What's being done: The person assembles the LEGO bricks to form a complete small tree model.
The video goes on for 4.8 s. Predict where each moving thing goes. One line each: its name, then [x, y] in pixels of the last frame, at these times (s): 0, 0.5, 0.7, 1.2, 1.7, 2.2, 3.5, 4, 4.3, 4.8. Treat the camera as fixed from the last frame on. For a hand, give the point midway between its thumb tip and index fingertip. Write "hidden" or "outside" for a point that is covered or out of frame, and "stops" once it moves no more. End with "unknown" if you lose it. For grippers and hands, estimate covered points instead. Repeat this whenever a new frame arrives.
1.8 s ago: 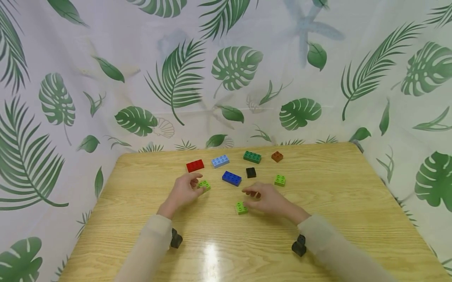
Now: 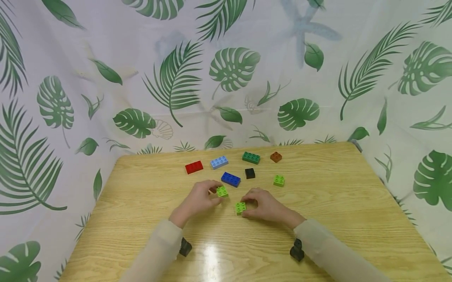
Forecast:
lime green square brick: [222, 192] [231, 198] [234, 201] [239, 204] stops
left hand: [231, 189] [239, 194] [242, 197] [246, 200] stops
right hand: [246, 203] [246, 203] [247, 203] [246, 203] [247, 202] [247, 203] [278, 178] [284, 177] stops

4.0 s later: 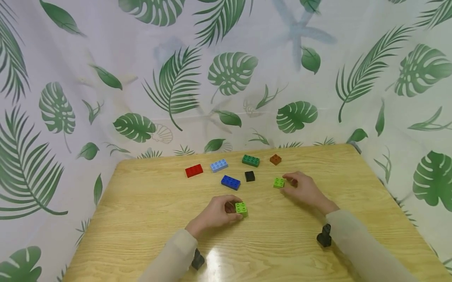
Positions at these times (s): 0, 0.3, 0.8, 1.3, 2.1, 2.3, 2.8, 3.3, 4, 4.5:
lime green square brick: [279, 183] [279, 183] [278, 182] [266, 185] [248, 195] [245, 199] [242, 202] stops
left hand: [248, 203] [248, 203] [248, 204] [248, 204] [248, 203] [248, 203] [248, 204] [248, 205] [248, 204] [239, 194]
right hand: [284, 179] [283, 180] [282, 180] [271, 181] [254, 191] [252, 195] [249, 198] stops

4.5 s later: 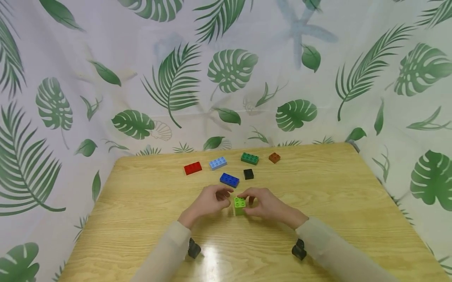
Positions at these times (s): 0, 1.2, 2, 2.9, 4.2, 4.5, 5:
dark blue rectangular brick: [229, 180] [231, 182] [226, 182] [225, 195] [229, 201] stops
left hand: [238, 192] [239, 178] [236, 179] [239, 191] [242, 197] stops
right hand: [247, 199] [247, 199] [247, 199] [246, 199] [246, 199] [249, 193] [255, 163]

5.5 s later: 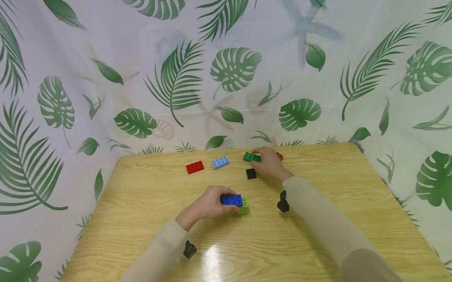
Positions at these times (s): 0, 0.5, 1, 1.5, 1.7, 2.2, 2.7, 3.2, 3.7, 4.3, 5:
dark green rectangular brick: [252, 157] [251, 157] [251, 157] [251, 156] [250, 156] [250, 166] [253, 182] [252, 194] [252, 197] stops
right hand: [257, 156] [255, 156] [256, 156] [254, 154] [253, 154] [254, 163] [255, 178] [255, 189] [251, 194] stops

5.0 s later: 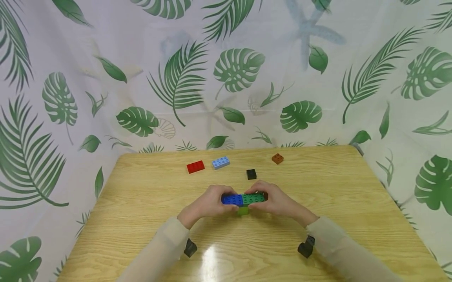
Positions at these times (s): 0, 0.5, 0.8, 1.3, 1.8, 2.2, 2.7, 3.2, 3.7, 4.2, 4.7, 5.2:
red rectangular brick: [196, 167] [196, 167] [196, 167] [196, 167] [196, 166] [195, 166] [195, 167] [197, 167] [205, 170] [216, 175] [223, 180] [232, 190]
left hand: [245, 198] [245, 198] [244, 197] [227, 175] [206, 163] [207, 162] [205, 165] [206, 165] [214, 168] [223, 173] [230, 178] [238, 186]

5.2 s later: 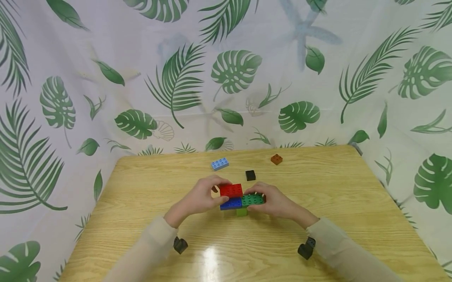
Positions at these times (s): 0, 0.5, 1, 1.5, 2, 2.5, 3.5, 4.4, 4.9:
red rectangular brick: [231, 191] [235, 198] stops
left hand: [237, 187] [241, 193] [241, 195] stops

